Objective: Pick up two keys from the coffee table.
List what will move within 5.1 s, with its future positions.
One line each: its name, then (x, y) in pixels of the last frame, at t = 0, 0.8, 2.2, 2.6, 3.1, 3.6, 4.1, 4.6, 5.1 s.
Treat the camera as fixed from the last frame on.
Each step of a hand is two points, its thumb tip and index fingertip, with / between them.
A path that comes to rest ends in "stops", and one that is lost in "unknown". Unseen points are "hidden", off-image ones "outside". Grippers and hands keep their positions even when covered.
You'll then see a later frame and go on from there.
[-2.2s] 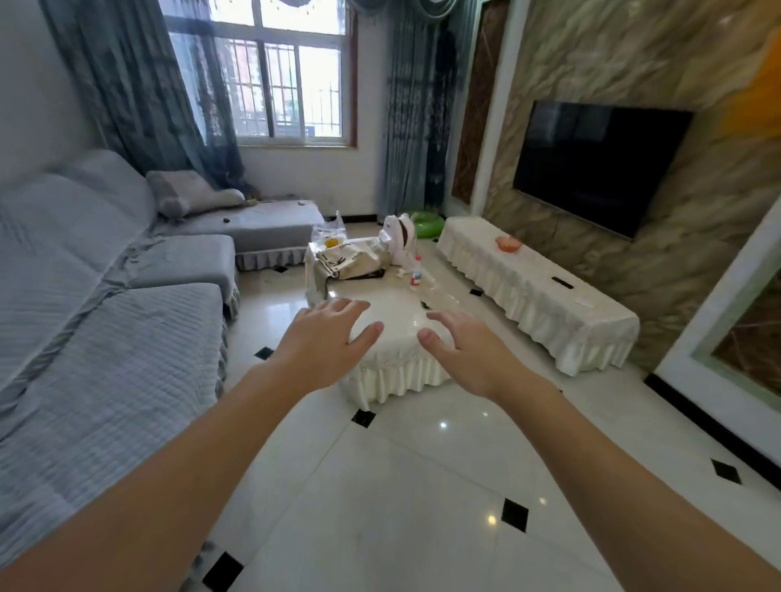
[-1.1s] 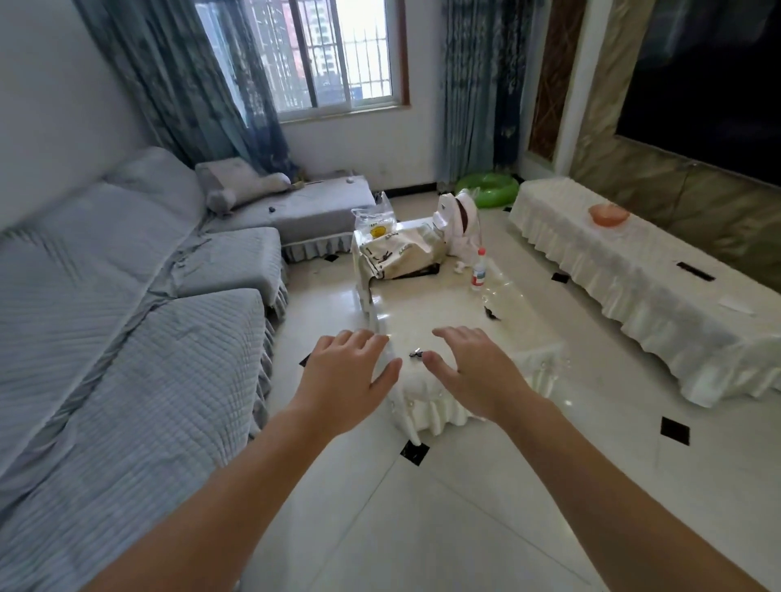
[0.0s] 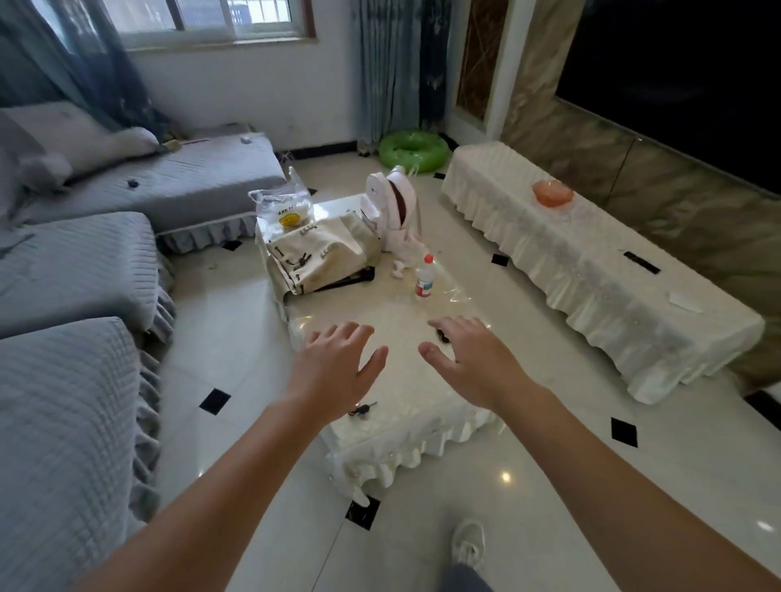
bunch of black-headed keys: (361, 410) (361, 410) (361, 410) (367, 405) (374, 413) (404, 368) (422, 357) stops
left hand: (383, 348)/(369, 333) (362, 294)/(348, 294) (368, 404)/(357, 393) (369, 408)/(362, 396) (376, 408)/(372, 406) (405, 367)/(403, 362) (423, 350)/(416, 339) (418, 365)/(413, 359) (419, 358)/(416, 358)
right hand: (422, 339)/(430, 318) (384, 276)/(386, 269) (390, 366)/(391, 363) (396, 366)/(396, 363) (408, 360)/(408, 358) (432, 340)/(432, 339) (441, 335)/(439, 329) (443, 340)/(441, 336) (443, 346)/(441, 341)

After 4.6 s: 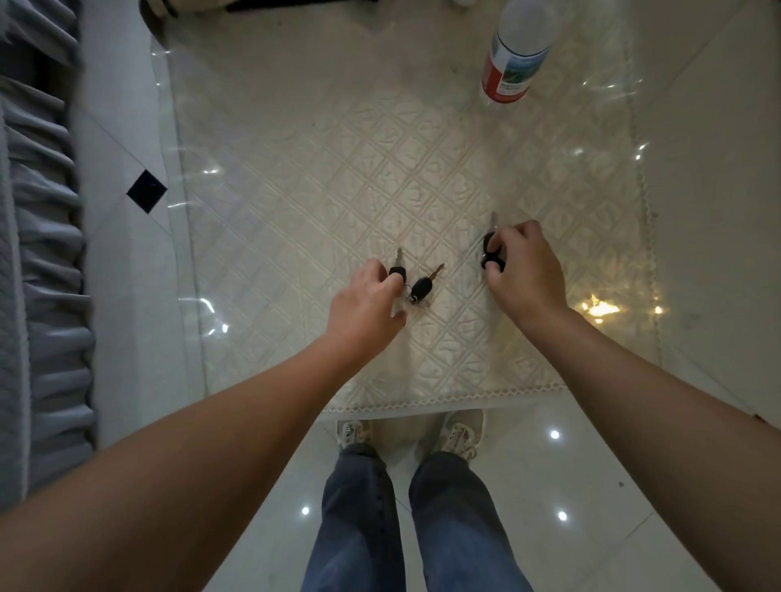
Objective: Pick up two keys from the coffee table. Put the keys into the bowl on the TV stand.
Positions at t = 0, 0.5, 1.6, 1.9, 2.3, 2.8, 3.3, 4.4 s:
bunch of black-headed keys: (411, 283) (418, 289) (387, 321) (381, 296) hidden hidden hidden hidden
bunch of black-headed keys: (492, 250) (485, 268) (454, 307) (481, 307) hidden hidden hidden hidden
left hand: (403, 311)/(396, 290) (408, 295)/(404, 292) (393, 314)/(385, 314) (370, 298)/(356, 298) unknown
right hand: (490, 262)/(493, 248) (484, 281)/(485, 263) (464, 311)/(468, 311) (488, 311)/(497, 309) unknown

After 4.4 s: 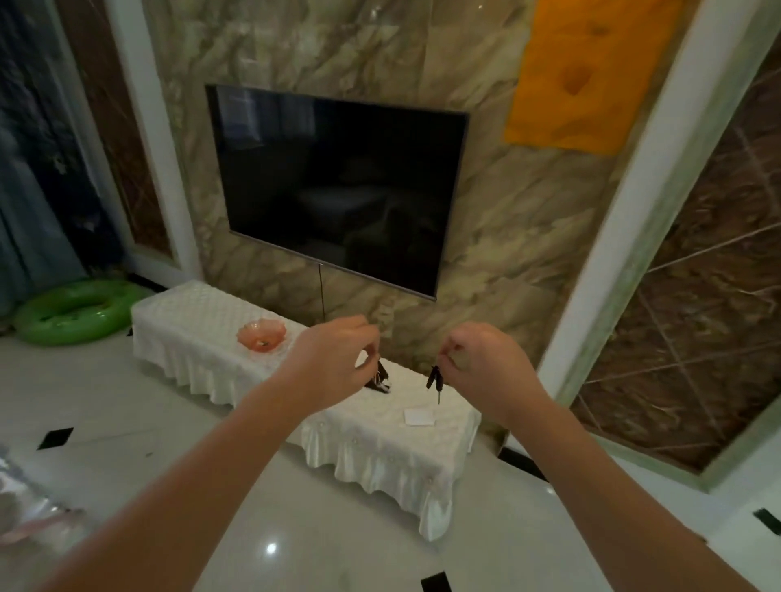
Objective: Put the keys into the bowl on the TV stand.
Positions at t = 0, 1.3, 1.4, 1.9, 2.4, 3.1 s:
bunch of black-headed keys: (381, 372) (258, 263) (246, 259) (225, 239) (225, 232) (235, 272)
bunch of black-headed keys: (436, 378) (282, 261) (270, 259) (246, 237) (240, 234) (249, 274)
left hand: (373, 364)/(370, 365) (254, 255)/(252, 258) (242, 249)/(240, 252) (223, 228)/(222, 231) (223, 225)/(222, 227) (234, 270)/(232, 272)
right hand: (440, 357)/(440, 360) (277, 252)/(277, 253) (266, 248)/(266, 249) (244, 230)/(244, 230) (239, 230)/(239, 230) (252, 271)/(252, 273)

